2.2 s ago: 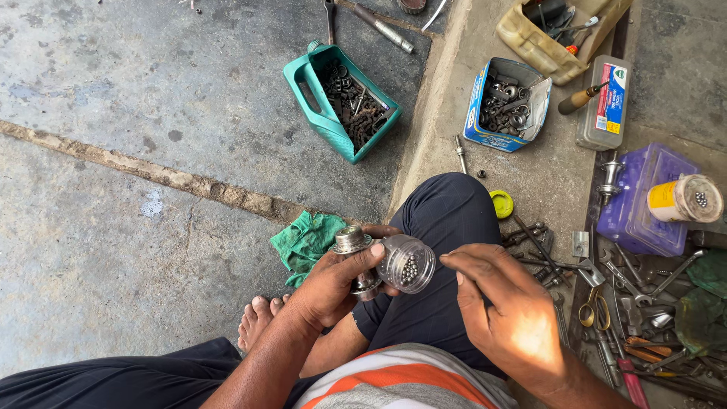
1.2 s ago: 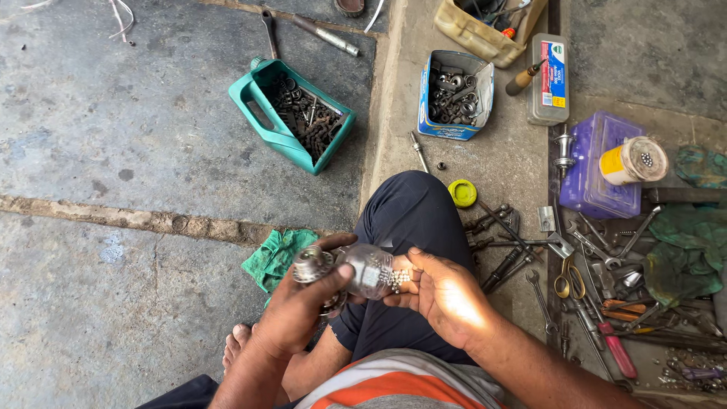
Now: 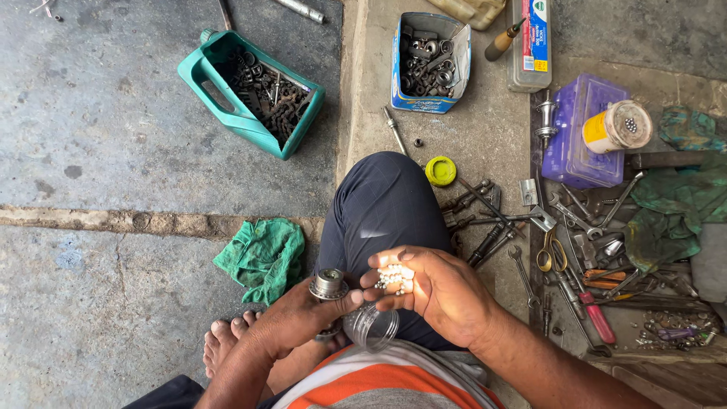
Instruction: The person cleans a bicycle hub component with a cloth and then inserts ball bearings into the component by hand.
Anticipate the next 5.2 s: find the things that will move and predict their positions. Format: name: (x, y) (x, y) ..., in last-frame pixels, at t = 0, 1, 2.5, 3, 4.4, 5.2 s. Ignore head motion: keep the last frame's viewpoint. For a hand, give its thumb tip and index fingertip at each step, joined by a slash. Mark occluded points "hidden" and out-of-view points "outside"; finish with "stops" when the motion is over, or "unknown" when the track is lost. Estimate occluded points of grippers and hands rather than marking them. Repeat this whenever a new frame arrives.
clear plastic bearing jar: (370, 323) (356, 325) (342, 332) (341, 343) (345, 340) (354, 337)
handful of steel ball bearings: (394, 279) (386, 279) (402, 290) (405, 295) hidden hidden
left hand: (360, 294)/(354, 298) (358, 298)/(355, 292) (375, 288)/(373, 266) (373, 280)/(369, 274) (358, 294)/(355, 287) (351, 286)/(354, 283)
right hand: (411, 254)/(376, 262) (396, 268)/(370, 266) (392, 260)/(381, 287) (390, 265)/(382, 291) (398, 326)/(385, 317) (381, 348)/(352, 296)

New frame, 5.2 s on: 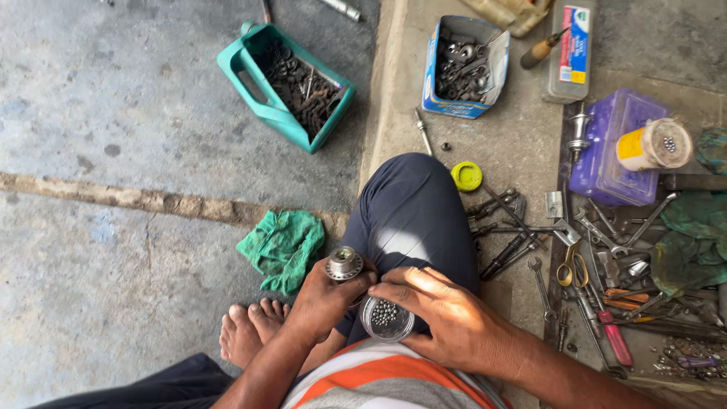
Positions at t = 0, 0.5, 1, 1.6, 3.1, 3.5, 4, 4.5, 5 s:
metal bicycle hub: (344, 265) (322, 254) (338, 276) (326, 260) (338, 272) (336, 275) (332, 280) (340, 270) (350, 269)
clear plastic bearing jar: (386, 316) (532, 166) (493, 172) stops
left hand: (371, 277)/(373, 275) (357, 260)/(354, 258) (372, 271)/(364, 258) (364, 254)/(367, 259) (347, 284)/(345, 264) (358, 285)/(358, 265) (363, 291)/(360, 273) (355, 287)/(357, 264) (343, 283)/(337, 269)
right hand: (398, 338)/(374, 284) (504, 188)/(530, 157) (487, 197)/(500, 185) (374, 258)/(369, 242) (364, 267)/(361, 255) (368, 312)/(368, 300) (354, 344)/(353, 327) (368, 293)/(368, 279) (368, 268)/(368, 260)

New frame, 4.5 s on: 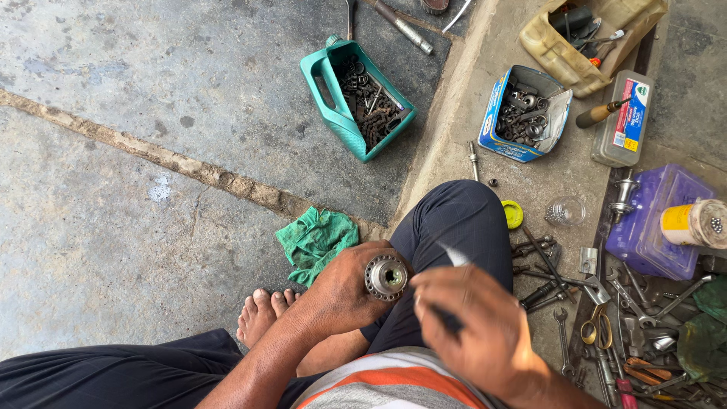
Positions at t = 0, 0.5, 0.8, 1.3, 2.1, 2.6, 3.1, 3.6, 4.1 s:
metal bicycle hub: (386, 277) (390, 280) (392, 283) (400, 286) (382, 288) (387, 297) (384, 290) (378, 267) (383, 274)
left hand: (399, 297)/(405, 275) (381, 292)/(377, 278) (381, 293)/(378, 277) (388, 295)/(389, 279) (388, 307)/(386, 293) (390, 314)/(392, 296) (387, 305)/(395, 282) (386, 281)/(388, 260) (390, 289)/(394, 268)
right hand: (418, 304)/(424, 288) (412, 282)/(414, 274) (413, 289)/(417, 282) (409, 289)/(409, 277) (429, 298)/(408, 281) (440, 307)/(413, 296) (422, 309)/(397, 288) (434, 300)/(408, 270) (438, 287)/(410, 277)

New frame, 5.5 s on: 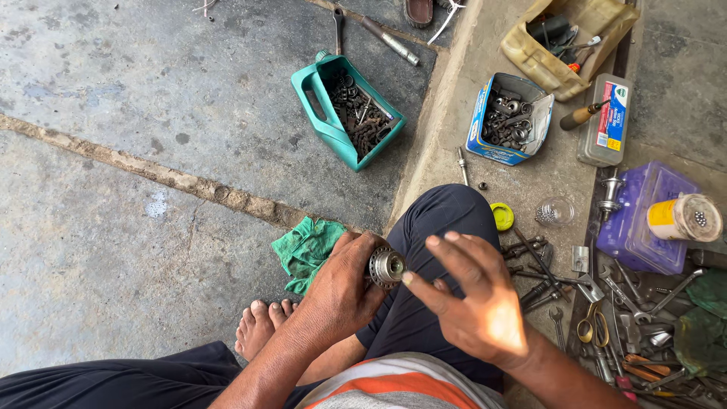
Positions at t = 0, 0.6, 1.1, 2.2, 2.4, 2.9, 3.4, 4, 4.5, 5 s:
left hand: (386, 286)/(384, 252) (382, 277)/(384, 248) (393, 277)/(379, 250) (385, 276)/(381, 239) (385, 277)/(379, 240) (383, 276)/(373, 249) (379, 268)/(380, 244) (395, 278)/(388, 249) (387, 273)/(375, 240) (380, 267)/(371, 236)
right hand: (436, 283)/(409, 273) (432, 290)/(409, 271) (418, 290)/(400, 264) (418, 292)/(399, 261) (437, 279)/(414, 253) (437, 294)/(404, 270) (429, 286)/(411, 276) (425, 272)/(405, 254) (427, 279)/(409, 263) (427, 281)/(403, 259)

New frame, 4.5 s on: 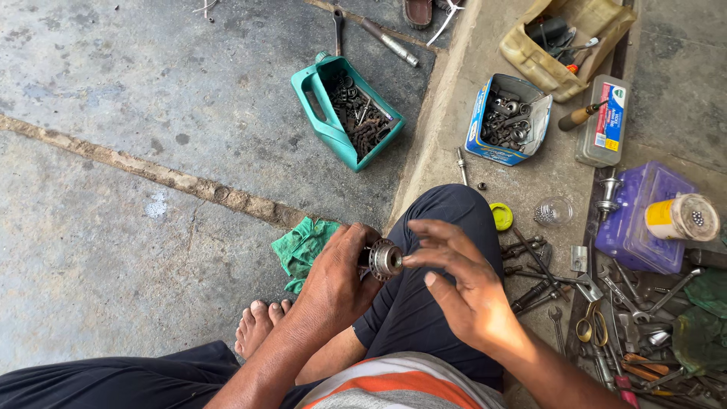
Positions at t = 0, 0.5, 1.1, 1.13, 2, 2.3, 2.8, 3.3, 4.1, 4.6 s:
left hand: (388, 272)/(377, 240) (382, 267)/(373, 235) (388, 272)/(376, 241) (389, 273)/(377, 242) (389, 274)/(374, 242) (389, 280)/(381, 245) (376, 270)/(378, 232) (376, 267)/(377, 225) (382, 270)/(369, 239) (379, 274)/(372, 242)
right hand: (428, 279)/(410, 263) (429, 281)/(405, 259) (427, 274)/(412, 262) (427, 272)/(413, 260) (429, 280)/(409, 267) (427, 272)/(409, 261) (434, 292)/(414, 269) (418, 289)/(397, 265) (411, 286)/(394, 255) (416, 271)/(400, 259)

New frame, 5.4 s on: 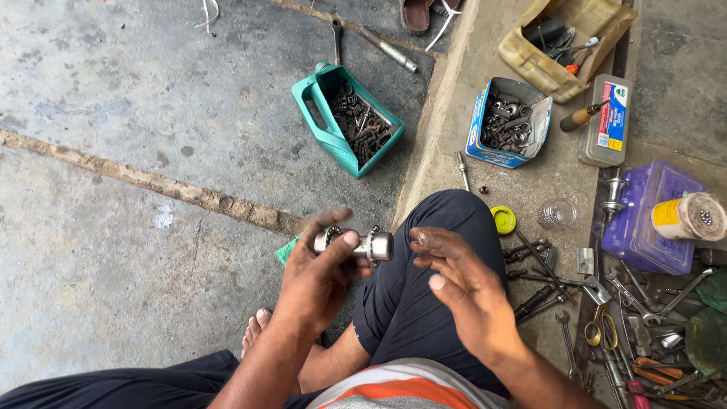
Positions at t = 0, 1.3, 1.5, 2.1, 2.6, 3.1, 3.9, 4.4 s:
metal bicycle hub: (357, 244) (369, 263) (377, 278) (383, 269) (379, 265) (385, 268) stops
left hand: (352, 240)/(346, 219) (380, 277)/(371, 253) (381, 300)/(380, 269) (376, 280)/(376, 246) (392, 283)/(380, 257) (384, 283)/(380, 255) (384, 287)/(382, 256) (395, 288)/(386, 257)
right hand: (435, 282)/(422, 242) (428, 295)/(409, 268) (428, 304)/(408, 280) (424, 305)/(402, 276) (416, 289)/(395, 261) (431, 286)/(409, 270) (430, 280)/(407, 268) (422, 289)/(401, 266)

